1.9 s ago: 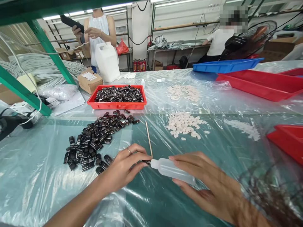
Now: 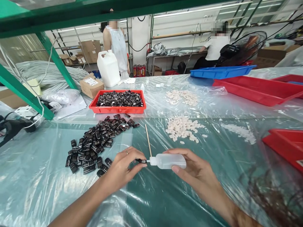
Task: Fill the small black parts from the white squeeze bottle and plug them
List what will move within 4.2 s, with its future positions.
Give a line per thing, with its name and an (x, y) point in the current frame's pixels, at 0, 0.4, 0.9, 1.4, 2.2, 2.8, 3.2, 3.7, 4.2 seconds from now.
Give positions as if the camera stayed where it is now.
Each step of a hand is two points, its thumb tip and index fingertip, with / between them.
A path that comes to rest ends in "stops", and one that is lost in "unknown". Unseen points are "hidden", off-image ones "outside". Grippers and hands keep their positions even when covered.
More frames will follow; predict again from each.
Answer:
white squeeze bottle: (168, 161) (169, 174) (172, 178) (174, 179) (176, 183) (204, 136) (161, 155) (164, 134) (161, 133)
small black part: (141, 161) (142, 164) (144, 166) (145, 167) (146, 169) (143, 165) (140, 161) stops
right hand: (167, 163)/(166, 156) (175, 179)/(168, 168) (179, 189)/(172, 172) (180, 192)/(173, 172) (181, 194)/(175, 176) (197, 142)/(203, 136) (159, 163)/(160, 152) (171, 139)/(171, 136) (159, 136)/(162, 131)

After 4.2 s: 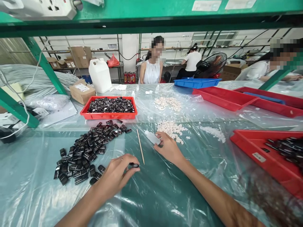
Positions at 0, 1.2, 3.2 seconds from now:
white squeeze bottle: (152, 138) (149, 145) (149, 145)
small black part: (134, 165) (136, 168) (140, 174)
left hand: (139, 170)/(138, 165) (139, 172)/(139, 168) (143, 179)/(145, 179)
right hand: (151, 141)/(153, 136) (160, 149)/(162, 145) (144, 184)/(144, 176)

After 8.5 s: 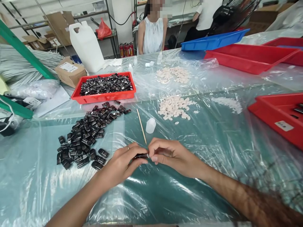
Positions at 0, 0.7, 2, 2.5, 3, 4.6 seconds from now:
white squeeze bottle: (151, 125) (151, 125) (151, 125) (151, 125) (151, 125) (154, 147)
small black part: (142, 156) (143, 163) (142, 165) (142, 161) hidden hidden
small white oval plug: (148, 155) (151, 162) (150, 166) (149, 161) hidden hidden
left hand: (147, 161)/(147, 155) (148, 165)/(145, 164) (146, 168)/(145, 168) (145, 166)/(145, 163) (105, 97)/(103, 100) (133, 149)/(134, 145)
right hand: (150, 157)/(151, 161) (149, 166)/(151, 162) (150, 178)/(151, 166) (149, 175)/(151, 165) (162, 131)/(163, 136) (160, 149)/(152, 141)

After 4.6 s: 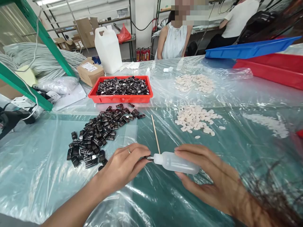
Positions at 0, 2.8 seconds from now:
white squeeze bottle: (176, 163) (202, 162)
small black part: (149, 158) (153, 164)
left hand: (149, 160)/(150, 155) (153, 168)/(160, 157)
right hand: (181, 166)/(173, 155) (202, 166)/(194, 151)

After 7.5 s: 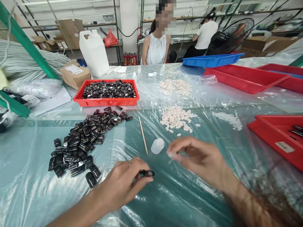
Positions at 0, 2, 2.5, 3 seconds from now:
small black part: (148, 173) hidden (140, 169) (140, 172)
small white oval plug: (170, 154) hidden (145, 168) (146, 170)
right hand: (167, 153)/(169, 154) (224, 115)/(227, 114) unknown

